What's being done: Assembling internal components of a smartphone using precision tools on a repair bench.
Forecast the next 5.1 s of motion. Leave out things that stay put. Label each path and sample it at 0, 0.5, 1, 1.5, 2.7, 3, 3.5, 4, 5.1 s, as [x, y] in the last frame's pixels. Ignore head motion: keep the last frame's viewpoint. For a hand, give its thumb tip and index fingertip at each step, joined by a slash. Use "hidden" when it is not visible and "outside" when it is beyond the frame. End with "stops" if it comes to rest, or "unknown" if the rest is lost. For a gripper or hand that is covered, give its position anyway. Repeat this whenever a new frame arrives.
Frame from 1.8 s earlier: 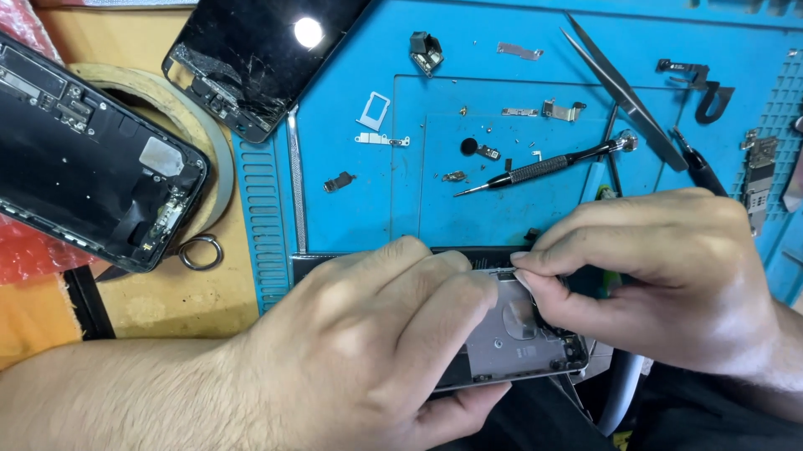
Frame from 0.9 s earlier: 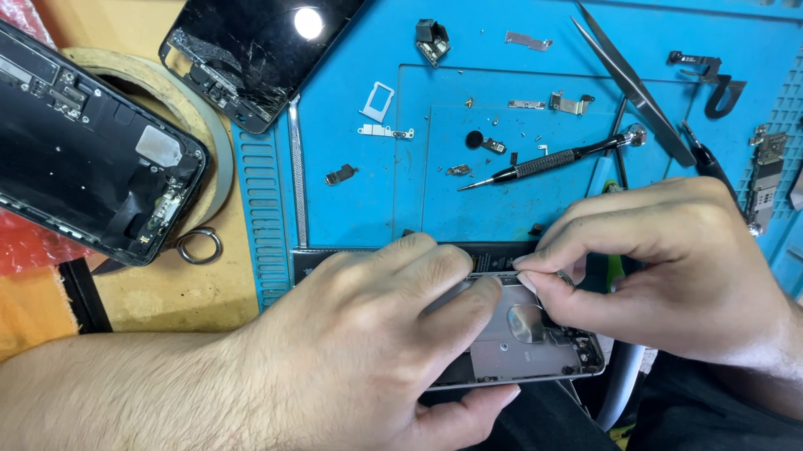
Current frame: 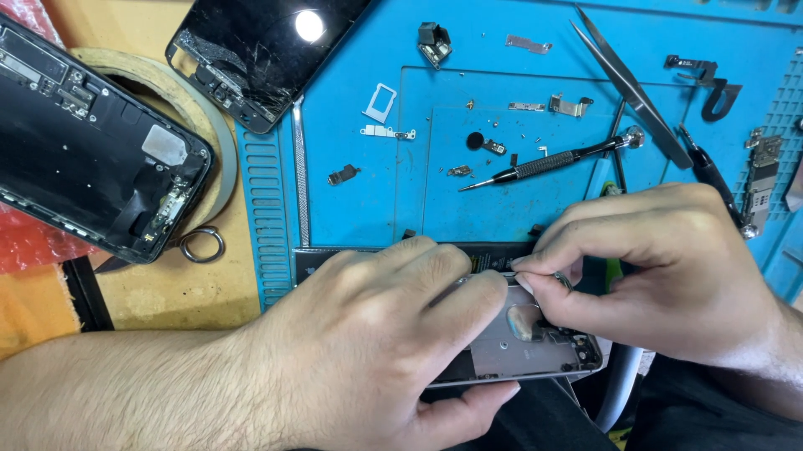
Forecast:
silver phone rear housing: [493, 335] [491, 339] [494, 340] [494, 364] [489, 357] [487, 354] [486, 353] [484, 354] [484, 347]
black precision screwdriver: [553, 162] [553, 162] [553, 162] [554, 162] [617, 115] [572, 146] [539, 151] [531, 153] [561, 151]
left hand: [509, 383]/[487, 304] [508, 391]/[500, 299] [514, 389]/[511, 282] [509, 423]/[506, 325] [508, 418]/[490, 329] [504, 416]/[480, 327] stops
right hand: [512, 284]/[524, 289] [519, 284]/[528, 286] [557, 246]/[564, 245] [559, 160]/[565, 142] [624, 142]/[662, 91] [566, 153]/[585, 132] [540, 160]/[544, 143] [531, 164]/[531, 148] [568, 151]/[573, 126]

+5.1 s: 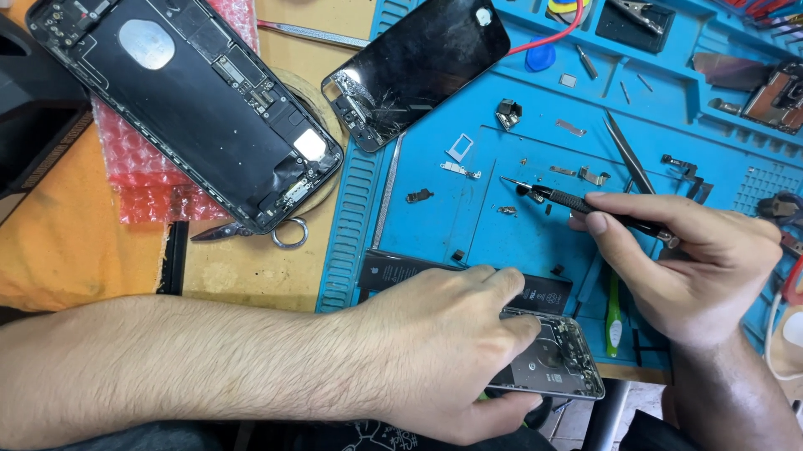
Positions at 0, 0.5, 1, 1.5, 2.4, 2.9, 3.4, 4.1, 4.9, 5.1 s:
silver phone rear housing: [517, 355] [518, 355] [518, 355] [532, 269] [557, 235] [565, 238] [567, 240] stops
black precision screwdriver: [590, 209] [591, 211] [591, 210] [692, 182] [647, 267] [645, 264] [642, 263] [639, 262] [634, 261] [624, 263]
left hand: [534, 404]/[508, 342] [535, 406]/[507, 340] [533, 404]/[507, 342] [550, 303]/[537, 217] [581, 291]/[550, 189] [585, 295]/[554, 196] [586, 297]/[565, 197] stops
right hand: [595, 210]/[599, 193] [599, 209]/[599, 196] [600, 206]/[601, 196] [694, 198]/[720, 175] [642, 280]/[666, 252] [639, 270]/[665, 249] [638, 268]/[664, 244] [638, 264]/[661, 241] [629, 268]/[660, 244] [616, 273]/[633, 247]

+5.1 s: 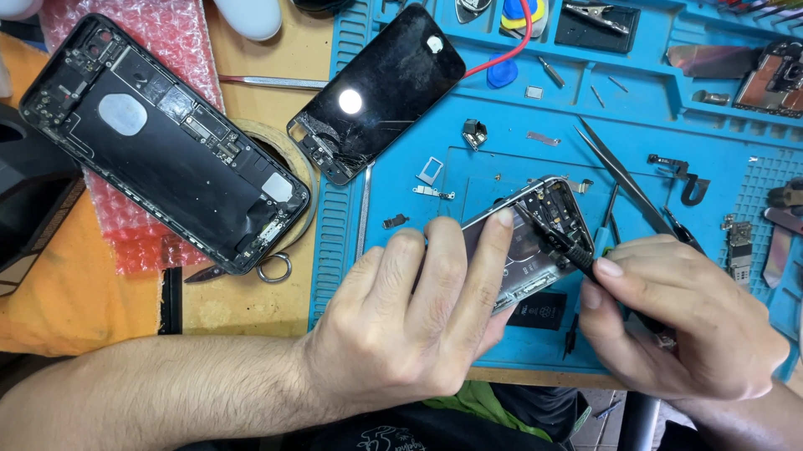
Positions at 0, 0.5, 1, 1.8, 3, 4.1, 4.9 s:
silver phone rear housing: [503, 263] [502, 262] [502, 263] [504, 261] [510, 267] [512, 277] [513, 280]
black precision screwdriver: [593, 271] [566, 265] [563, 266] [572, 268] [575, 253] [582, 261] [582, 262]
left hand: [527, 315]/[502, 213] [525, 310]/[500, 214] [525, 310]/[500, 214] [524, 314]/[500, 211] [503, 249]/[520, 226] [499, 252]/[520, 234] [497, 253]/[524, 232]
right hand: [591, 281]/[595, 255] [568, 278]/[574, 270] [569, 272]/[569, 272] [571, 269]/[577, 256] [568, 264]/[600, 252] [579, 267]/[631, 242] [581, 261]/[620, 244]

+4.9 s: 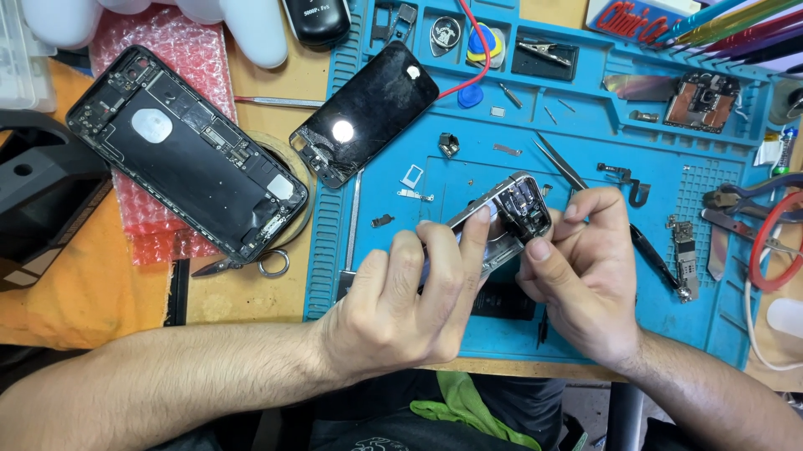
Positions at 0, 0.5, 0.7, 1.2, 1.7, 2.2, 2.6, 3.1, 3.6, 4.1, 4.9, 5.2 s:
silver phone rear housing: [477, 248] [453, 205] [421, 170] [414, 162] [417, 163] [418, 165] [415, 163] [403, 149] [386, 140] [372, 126] [382, 134] [385, 139]
black precision screwdriver: [540, 244] [580, 228] [635, 175] [594, 169] [564, 171] [563, 168] [596, 165] [603, 165] [596, 151] [566, 154] stops
left hand: [464, 228]/[483, 208] [482, 236]/[450, 166] [459, 206]/[414, 122] [447, 191]/[411, 115] [452, 181]/[407, 119] [454, 184]/[408, 121] [445, 183]/[407, 120] [437, 168]/[398, 104] [435, 145]/[377, 72] [417, 136]/[369, 61] [429, 150]/[373, 84] [431, 156]/[379, 89]
right hand: [538, 243]/[569, 228] [593, 232]/[626, 219] [646, 196]/[684, 171] [589, 171]/[612, 160] [566, 172]/[575, 163] [571, 168]/[574, 161] [590, 170]/[612, 159] [599, 167]/[615, 156] [622, 162]/[608, 136] [587, 169]/[577, 139] [585, 170]/[575, 142] [580, 168]/[568, 142]

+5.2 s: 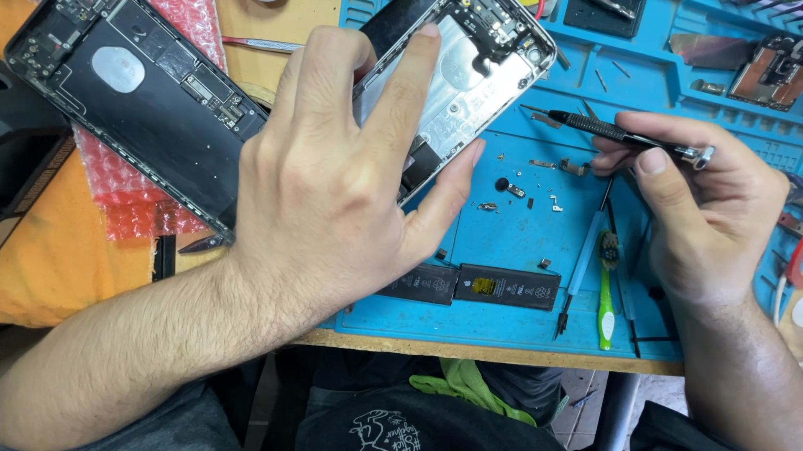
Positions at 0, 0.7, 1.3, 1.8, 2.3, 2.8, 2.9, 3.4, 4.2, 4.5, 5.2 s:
silver phone rear housing: [424, 105] [452, 144] [493, 249] [497, 250] [501, 265] [507, 271] [505, 272] [511, 270] [496, 266] stops
black precision screwdriver: [619, 133] [698, 137] [728, 133] [717, 151] [704, 186] [706, 232] [705, 235] [710, 236] [701, 245] [701, 240] [693, 232]
left hand: [477, 128]/[425, 37] [486, 180]/[459, 83] [509, 295]/[509, 219] [510, 301]/[505, 223] [514, 313]/[550, 219] [512, 324]/[567, 215] [514, 326]/[569, 217] [513, 321]/[566, 213] [504, 310]/[548, 220] [501, 309]/[544, 216] [498, 306]/[543, 216]
right hand: [643, 149]/[629, 116] [750, 146]/[726, 123] outside/[739, 163] [790, 179]/[760, 148] [755, 188]/[740, 178] [758, 251]/[738, 243] [760, 259]/[738, 247] [764, 258]/[745, 250] [737, 254]/[719, 250] [739, 246]/[715, 237] [728, 234]/[701, 213]

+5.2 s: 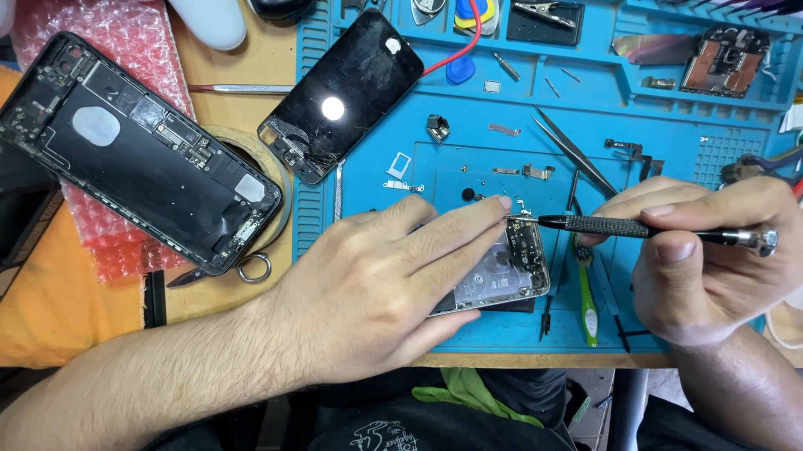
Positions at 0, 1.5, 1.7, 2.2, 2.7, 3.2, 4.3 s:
silver phone rear housing: [458, 274] [455, 248] [463, 246] [465, 248] [464, 250] [453, 243] [449, 256]
black precision screwdriver: [642, 229] [535, 258] [534, 260] [524, 265] [521, 266] [557, 266] [555, 263]
left hand: [468, 316]/[493, 227] [467, 274]/[453, 220] [462, 270]/[455, 216] [459, 271]/[460, 210] [456, 273]/[457, 218] [458, 265]/[464, 201] [439, 220]/[446, 225]
right hand: [672, 229]/[649, 210] [543, 264]/[549, 241] [545, 269]/[550, 246] [532, 273]/[534, 249] [528, 272]/[528, 249] [567, 278]/[574, 255] [556, 270]/[571, 260]

